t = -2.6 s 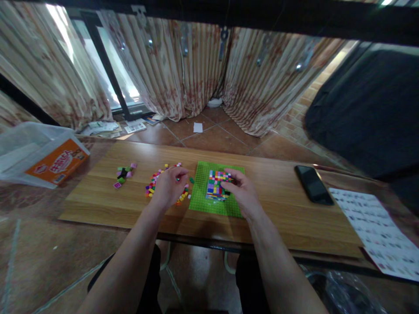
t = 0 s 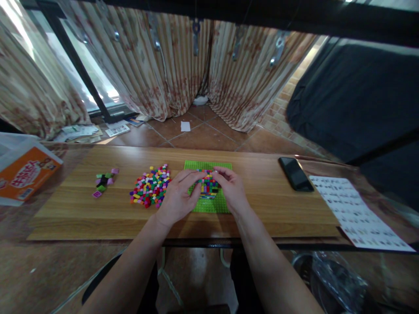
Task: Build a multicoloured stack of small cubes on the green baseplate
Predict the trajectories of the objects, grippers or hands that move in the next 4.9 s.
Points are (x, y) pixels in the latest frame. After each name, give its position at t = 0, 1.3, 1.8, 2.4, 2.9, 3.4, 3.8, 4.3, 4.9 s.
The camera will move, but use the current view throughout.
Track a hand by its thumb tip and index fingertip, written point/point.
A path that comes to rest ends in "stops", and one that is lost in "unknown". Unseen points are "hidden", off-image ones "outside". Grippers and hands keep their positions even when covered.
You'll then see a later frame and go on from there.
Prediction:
left hand: (200, 183)/(208, 176) (202, 184)/(209, 177) (185, 175)/(190, 170) (175, 177)/(180, 174) (177, 184)/(182, 187) (184, 175)/(189, 175) (199, 185)/(202, 180) (204, 186)/(206, 186) (191, 176)/(194, 177)
right hand: (212, 173)/(213, 169) (208, 176)/(211, 168) (205, 181)/(210, 168) (205, 181)/(209, 169) (209, 175)/(211, 169) (209, 175)/(211, 169) (210, 174)/(211, 169) (209, 174)/(210, 169) (205, 177)/(210, 168)

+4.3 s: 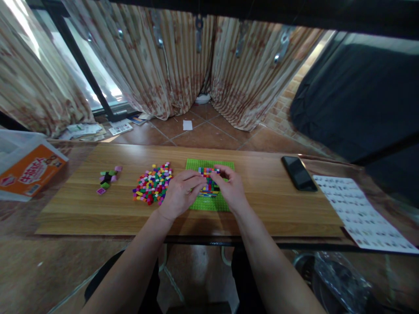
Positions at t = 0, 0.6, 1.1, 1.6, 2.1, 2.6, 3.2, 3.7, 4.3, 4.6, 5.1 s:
left hand: (206, 184)/(208, 184) (193, 174)/(196, 175) (191, 173)/(194, 176) (196, 182)/(199, 174) (200, 182)/(201, 172) (203, 180)/(201, 171) (203, 180)/(201, 172) (204, 179)/(201, 172) (206, 179)/(201, 171) (206, 178)/(201, 171) (200, 174)/(198, 170)

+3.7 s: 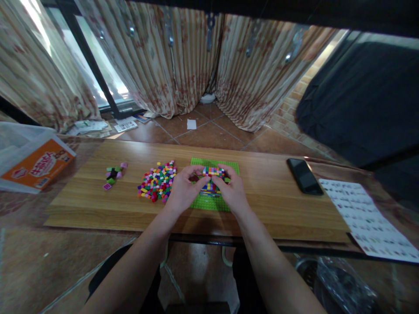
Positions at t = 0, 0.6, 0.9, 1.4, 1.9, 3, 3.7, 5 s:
left hand: (208, 178)/(206, 171) (211, 178)/(206, 170) (211, 178)/(206, 171) (205, 173)/(202, 169) (176, 180)/(180, 180) (178, 175)/(180, 179) (197, 175)/(195, 172) (205, 183)/(207, 187)

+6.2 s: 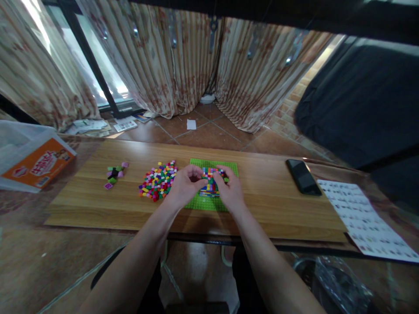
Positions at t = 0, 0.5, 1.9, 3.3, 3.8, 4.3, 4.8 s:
left hand: (209, 182)/(203, 177) (185, 173)/(186, 173) (205, 182)/(204, 180) (201, 182)/(203, 183) stops

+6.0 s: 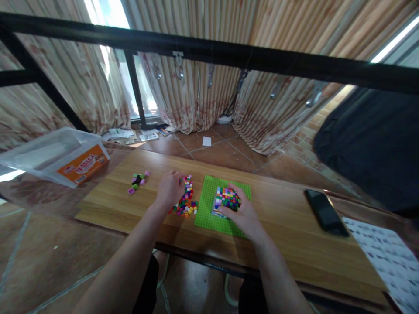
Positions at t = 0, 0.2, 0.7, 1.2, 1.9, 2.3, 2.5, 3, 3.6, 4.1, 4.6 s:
light purple cube: hidden hidden hidden hidden (212, 192) (216, 195) (220, 197) (220, 197) (220, 197) (220, 198) hidden
left hand: (182, 180)/(187, 177) (187, 179)/(193, 174) (178, 187)/(190, 181) (187, 187)/(189, 188) (213, 193)/(216, 193) (218, 197)/(220, 198) (218, 197)/(222, 197) (218, 198)/(219, 198) (218, 196)/(220, 197) (218, 199)/(222, 195) (221, 200)/(226, 202)

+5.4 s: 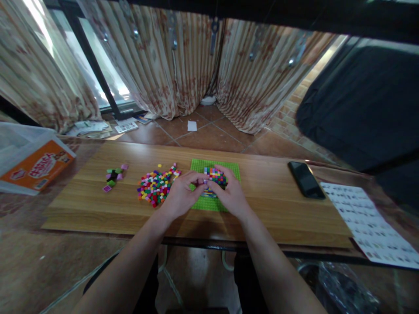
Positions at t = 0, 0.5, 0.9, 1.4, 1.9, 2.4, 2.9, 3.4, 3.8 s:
left hand: (206, 185)/(211, 181) (207, 183)/(209, 178) (207, 183)/(207, 179) (180, 174)/(183, 175) (170, 177)/(176, 176) (148, 176)/(151, 174) (156, 178)/(159, 177) (166, 177)/(166, 179) (157, 174)/(162, 173)

